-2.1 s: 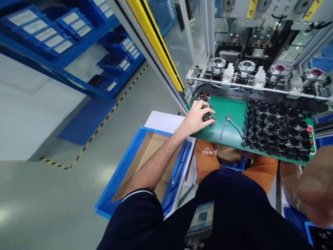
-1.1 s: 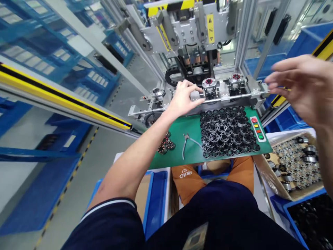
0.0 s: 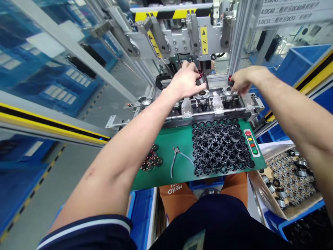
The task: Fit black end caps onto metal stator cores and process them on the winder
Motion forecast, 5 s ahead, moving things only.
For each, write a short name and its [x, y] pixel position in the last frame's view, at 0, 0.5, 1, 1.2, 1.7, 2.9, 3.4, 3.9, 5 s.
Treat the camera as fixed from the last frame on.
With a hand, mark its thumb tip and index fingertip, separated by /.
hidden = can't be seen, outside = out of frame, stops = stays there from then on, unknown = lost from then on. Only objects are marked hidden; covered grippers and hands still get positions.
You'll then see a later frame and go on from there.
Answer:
stator with red copper windings: [200, 78] [146, 179] [148, 176] stops
stator with red copper windings: [231, 81] [168, 183] [160, 169] stops
metal stator core with black end caps: hidden hidden hidden hidden [204, 153] [182, 179] [178, 171] [181, 174] [200, 90]
metal stator core with black end caps: hidden hidden hidden hidden [223, 151] [267, 162] [275, 160] [269, 159] hidden
left hand: [203, 88]/[198, 88] [151, 182]/[150, 186] [157, 180]/[156, 173] [191, 173]/[192, 166] [202, 159]/[200, 157] [186, 180]/[182, 171] [183, 176]/[177, 163] [184, 173]/[182, 165] [202, 88]/[194, 89]
right hand: [218, 79]/[226, 82] [171, 187]/[176, 187] [180, 192]/[180, 185] [219, 170]/[217, 166] [224, 159]/[224, 157] [261, 163]/[269, 157] [266, 164]/[273, 154] [263, 159]/[270, 153] unknown

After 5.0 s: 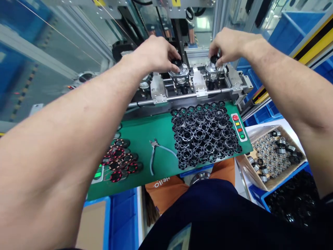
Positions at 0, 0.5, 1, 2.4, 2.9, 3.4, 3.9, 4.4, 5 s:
metal stator core with black end caps: [176, 65] [181, 70] [180, 68] stops
metal stator core with black end caps: hidden hidden [214, 58] [215, 66] stops
metal stator core with black end caps: hidden hidden hidden [165, 135] [163, 165] [163, 166] [165, 165] [167, 166] [48, 70]
metal stator core with black end caps: hidden hidden hidden [229, 131] [254, 145] [255, 144] [256, 144] [255, 146] [165, 82]
left hand: [179, 62]/[168, 64] [187, 87]/[177, 82] [185, 85]/[180, 61] [180, 147]/[172, 122] [168, 167]/[164, 157] [168, 170]/[161, 159] [170, 166]/[165, 157] [172, 167]/[167, 159] [73, 84]/[52, 61]

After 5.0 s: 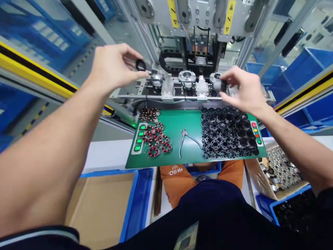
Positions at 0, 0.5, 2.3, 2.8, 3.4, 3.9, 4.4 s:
stator with red copper windings: [166, 148] [166, 148] [166, 148] [166, 146] [174, 182] [216, 233] [225, 221]
metal stator core with black end caps: [140, 66] [152, 68] [154, 73] [154, 73] [154, 73] hidden hidden
metal stator core with black end caps: [220, 85] [190, 70] [188, 75] [188, 75] [188, 75] hidden hidden
left hand: [150, 77]/[142, 61] [152, 74]/[145, 65] [141, 65]/[139, 59] [172, 153]/[170, 150] [181, 187]/[162, 179] [222, 238]/[215, 209] [216, 221]/[214, 219]
right hand: [221, 95]/[217, 82] [189, 78]/[188, 70] [230, 77]/[231, 63] [269, 125]/[267, 111] [264, 149]/[257, 140] [216, 242]/[211, 205] [225, 223]/[223, 202]

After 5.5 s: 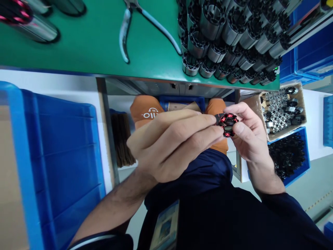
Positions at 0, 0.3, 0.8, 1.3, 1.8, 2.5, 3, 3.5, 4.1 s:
stator with red copper windings: [227, 124] [230, 118] [221, 123] [218, 132] [217, 133] [205, 138] [197, 129] [196, 125] [197, 128]
left hand: [215, 132]/[217, 127] [214, 129]/[220, 128] [199, 124]/[197, 121] [203, 123]/[200, 123] [195, 128]/[189, 124] [214, 145]/[212, 119] [213, 134]/[201, 117] [216, 126]/[204, 113] [215, 129]/[215, 125]
right hand: [232, 125]/[221, 112] [232, 121]/[229, 107] [221, 127]/[218, 114] [218, 134]/[214, 111] [215, 135]/[213, 108] [203, 142]/[202, 120] [213, 130]/[215, 123] [211, 125]/[212, 114] [211, 127]/[209, 129]

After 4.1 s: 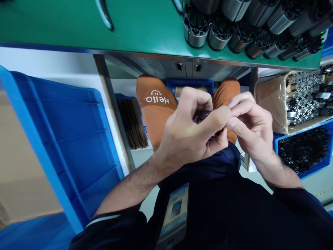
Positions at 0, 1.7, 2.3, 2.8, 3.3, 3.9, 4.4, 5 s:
stator with red copper windings: [204, 119] [214, 131] [203, 131] [196, 138] [111, 122] outside outside outside
cutting pliers with light blue handles: [106, 15] [106, 15] [106, 15] [106, 15] outside outside stops
left hand: [228, 122]/[228, 117] [217, 139]/[226, 129] [207, 137]/[212, 125] [200, 140]/[201, 131] [130, 125]/[122, 126] [147, 19]/[139, 12] outside [208, 133]/[179, 102]
right hand: [224, 120]/[220, 121] [225, 140]/[242, 143] [217, 147]/[243, 145] [206, 141]/[221, 148] [114, 31]/outside unknown

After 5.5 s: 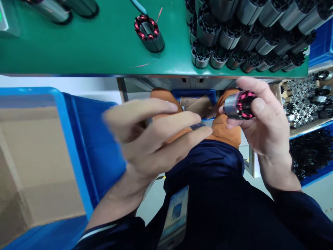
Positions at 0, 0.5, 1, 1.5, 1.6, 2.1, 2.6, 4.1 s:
stator with red copper windings: [240, 106] [221, 116] [210, 121] [209, 122] [208, 124] [200, 124] [193, 120] [206, 140]
left hand: [204, 133]/[202, 132] [207, 116]/[204, 123] [209, 120]/[208, 121] [222, 148]/[212, 111] [220, 140]/[216, 113] [215, 136]/[210, 117] [223, 133]/[206, 113] [220, 148]/[225, 134]
right hand: [238, 104]/[226, 83] [222, 119]/[214, 94] [210, 125]/[209, 103] [208, 132]/[208, 101] [208, 133]/[207, 102] [241, 101]/[239, 104] [210, 127]/[213, 127] [228, 136]/[240, 117]

